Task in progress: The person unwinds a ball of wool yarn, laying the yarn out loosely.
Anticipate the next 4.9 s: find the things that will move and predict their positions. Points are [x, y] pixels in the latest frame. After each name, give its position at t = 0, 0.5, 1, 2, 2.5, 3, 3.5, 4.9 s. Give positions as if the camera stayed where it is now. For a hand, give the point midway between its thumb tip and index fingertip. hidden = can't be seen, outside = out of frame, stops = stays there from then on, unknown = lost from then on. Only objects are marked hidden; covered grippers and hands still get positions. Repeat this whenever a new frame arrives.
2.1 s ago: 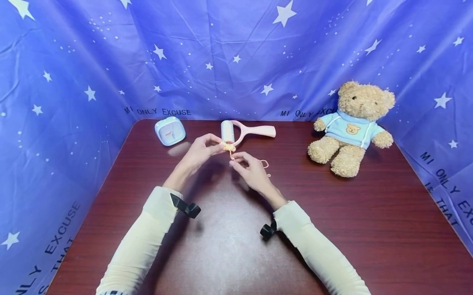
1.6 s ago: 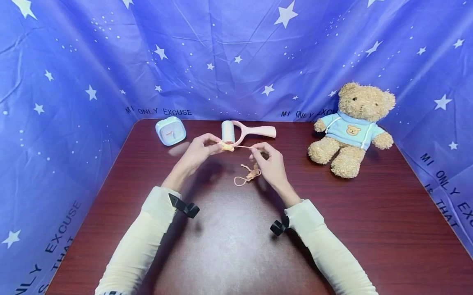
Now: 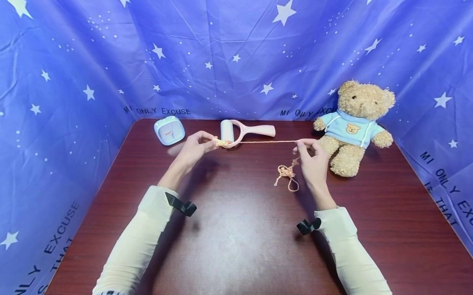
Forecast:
right hand: [303, 142] [314, 141] [323, 141] [339, 143] [345, 144] [330, 154] [305, 166] [227, 157]

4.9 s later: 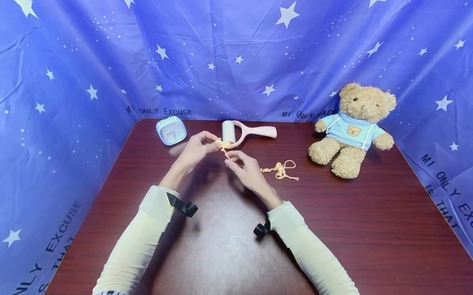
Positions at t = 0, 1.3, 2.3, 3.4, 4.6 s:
peach wool yarn ball: [225, 145] [220, 142] [214, 139] [213, 139] [226, 145]
left hand: [222, 143] [217, 140] [214, 135] [212, 137] [225, 143]
right hand: [229, 158] [282, 145] [311, 143] [312, 153] [265, 155]

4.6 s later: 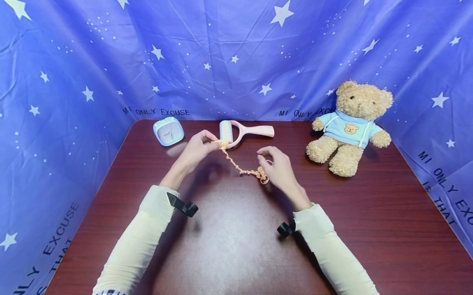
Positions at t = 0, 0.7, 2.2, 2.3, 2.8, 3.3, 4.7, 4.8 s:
peach wool yarn ball: [223, 145] [223, 145] [216, 142] [215, 142] [212, 140] [209, 139] stops
left hand: [222, 143] [222, 142] [219, 138] [218, 138] [214, 137] stops
right hand: [262, 155] [231, 155] [303, 137] [307, 136] [323, 134] [335, 135] [318, 147] [312, 152]

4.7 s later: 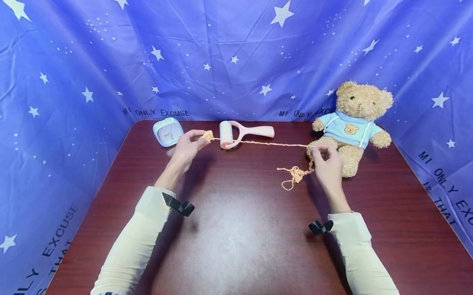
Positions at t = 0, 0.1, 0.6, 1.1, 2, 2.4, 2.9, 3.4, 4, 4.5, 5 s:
peach wool yarn ball: [208, 136] [209, 138] [214, 141] [218, 144] [223, 146] [215, 139] [216, 141] [220, 146] [213, 142] [219, 150] [218, 151]
left hand: [209, 136] [210, 137] [215, 140] [220, 142] [225, 145] [217, 139] [221, 138] [225, 145] [220, 142] [225, 156] [223, 157]
right hand: [319, 148] [313, 152] [298, 164] [288, 159] [237, 157] [253, 155] [265, 154] [285, 144] [308, 140] [318, 137] [323, 136]

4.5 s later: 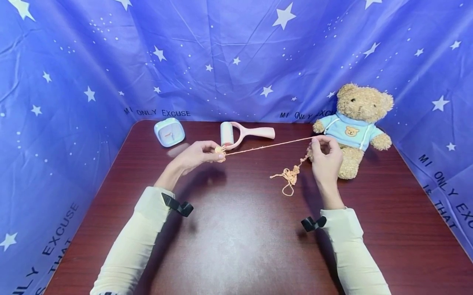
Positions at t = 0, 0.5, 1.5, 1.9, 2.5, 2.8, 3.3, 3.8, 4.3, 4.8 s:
peach wool yarn ball: [220, 151] [219, 152] [212, 138] [206, 134] [209, 135] [212, 138] [220, 142] [225, 146] [223, 145] [216, 143]
left hand: [226, 156] [224, 157] [216, 140] [209, 136] [211, 134] [216, 137] [221, 140] [227, 143] [227, 144] [217, 139]
right hand: [319, 138] [324, 137] [341, 140] [343, 142] [326, 155] [309, 167] [299, 164] [255, 155] [236, 162] [263, 156]

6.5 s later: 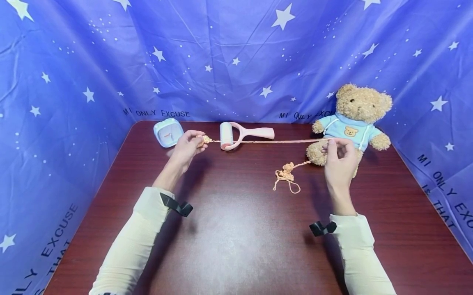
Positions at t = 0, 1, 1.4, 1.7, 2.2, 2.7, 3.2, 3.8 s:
peach wool yarn ball: [205, 140] [213, 142] [217, 145] [219, 145] [223, 148] [222, 147] [218, 148] [217, 148]
left hand: [206, 137] [214, 138] [219, 140] [222, 141] [224, 143] [222, 143] stops
right hand: [335, 140] [305, 163] [294, 161] [272, 153] [233, 154] [255, 143] [288, 141] [317, 132]

